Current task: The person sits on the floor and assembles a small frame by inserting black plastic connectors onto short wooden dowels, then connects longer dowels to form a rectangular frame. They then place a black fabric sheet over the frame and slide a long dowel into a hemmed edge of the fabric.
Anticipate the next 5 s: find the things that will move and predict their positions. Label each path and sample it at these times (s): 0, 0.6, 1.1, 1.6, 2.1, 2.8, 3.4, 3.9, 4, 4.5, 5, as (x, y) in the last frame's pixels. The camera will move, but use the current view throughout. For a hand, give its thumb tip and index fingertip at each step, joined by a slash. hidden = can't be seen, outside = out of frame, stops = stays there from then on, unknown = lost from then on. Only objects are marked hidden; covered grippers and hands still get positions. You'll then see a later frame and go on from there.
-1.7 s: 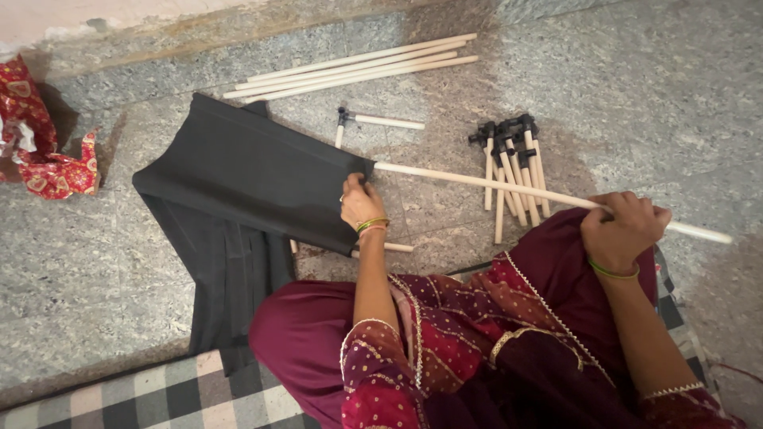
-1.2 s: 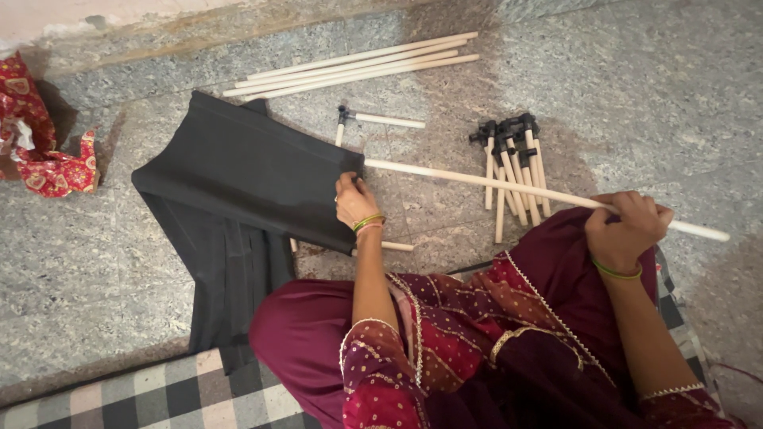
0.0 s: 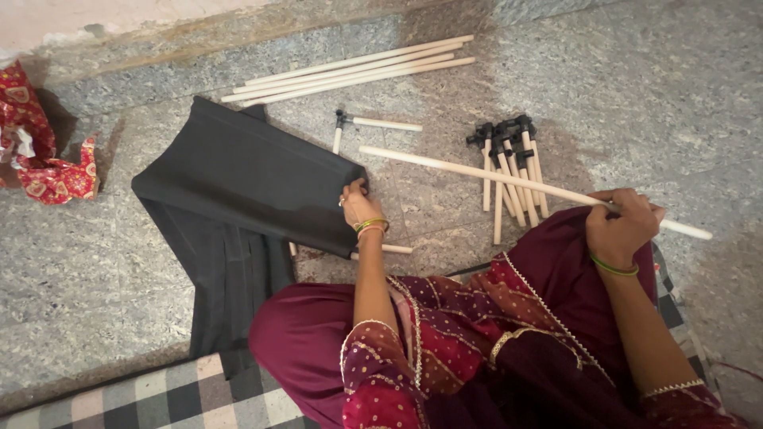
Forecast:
long wooden dowel: (536, 186) (540, 194) (545, 196) (546, 197) (543, 197) (539, 206) (487, 206) (498, 213) (497, 211) (497, 211) (513, 210)
left hand: (368, 199)/(365, 183) (361, 193)/(358, 184) (360, 190)/(355, 182) (370, 191)/(369, 180) (368, 188)/(365, 172) (366, 184)/(359, 179) (380, 182)/(377, 178) (346, 179)/(327, 176) (343, 176)/(333, 177) (340, 175)/(337, 178) (364, 178)/(360, 178)
right hand: (608, 210)/(593, 206) (600, 208)/(588, 207) (602, 209)/(592, 208) (597, 208)/(588, 207) (594, 209)/(582, 204) (589, 217)/(581, 213) (535, 226)/(527, 214) (551, 226)/(545, 221) (553, 226)/(546, 221) (549, 225)/(542, 219) (562, 224)/(551, 215)

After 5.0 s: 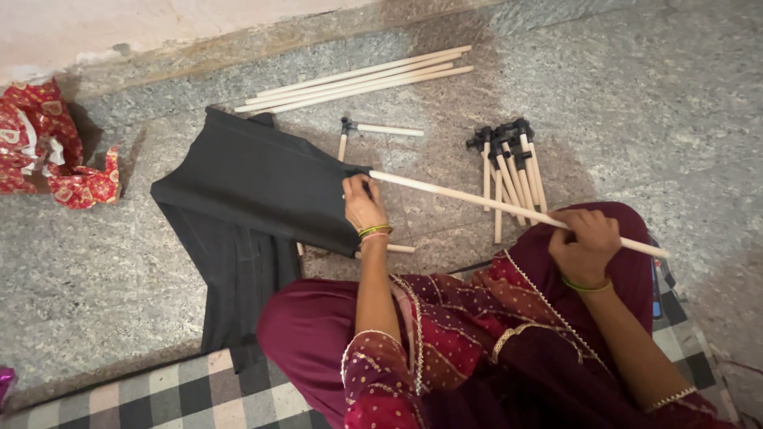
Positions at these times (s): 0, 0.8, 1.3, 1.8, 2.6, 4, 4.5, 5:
long wooden dowel: (516, 210) (477, 197) (446, 202) (434, 206) (430, 216) (426, 214) (425, 209) (423, 208)
black fabric sheet: (265, 181) (291, 182) (306, 188) (292, 183) (301, 187) (304, 182) stops
left hand: (372, 181)/(368, 181) (395, 182)/(391, 181) (410, 190)/(405, 189) (394, 189)/(390, 190) (409, 200)/(404, 200) (414, 201)/(411, 201) (336, 219)/(294, 235) (346, 215)/(344, 226)
right hand: (565, 222)/(554, 213) (528, 221)/(549, 218) (470, 220)/(468, 206) (477, 223)/(481, 219) (452, 235)/(446, 225) (436, 223)/(429, 220) (438, 217)/(431, 214) (437, 217)/(428, 211)

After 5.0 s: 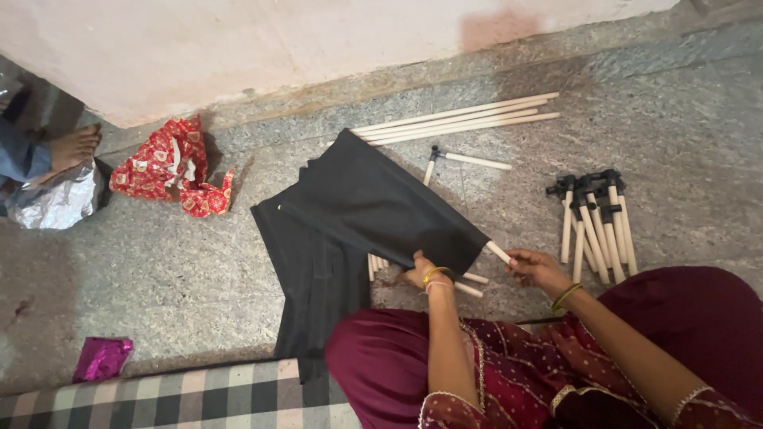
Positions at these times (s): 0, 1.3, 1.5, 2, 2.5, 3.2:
long wooden dowel: (497, 251) (498, 246) (500, 247) (511, 251) (513, 247) (503, 261)
black fabric sheet: (384, 209) (387, 186) (388, 186) (397, 192) (398, 204) (404, 206)
left hand: (418, 249)/(414, 258) (461, 219)/(460, 224) (462, 222)/(462, 226) (480, 227)/(478, 232) (433, 238)/(402, 237) (436, 227)/(423, 237)
right hand: (512, 262)/(503, 255) (515, 257)/(505, 248) (515, 258)/(504, 248) (516, 255)/(508, 245) (520, 248)/(509, 243) (512, 263)/(501, 259)

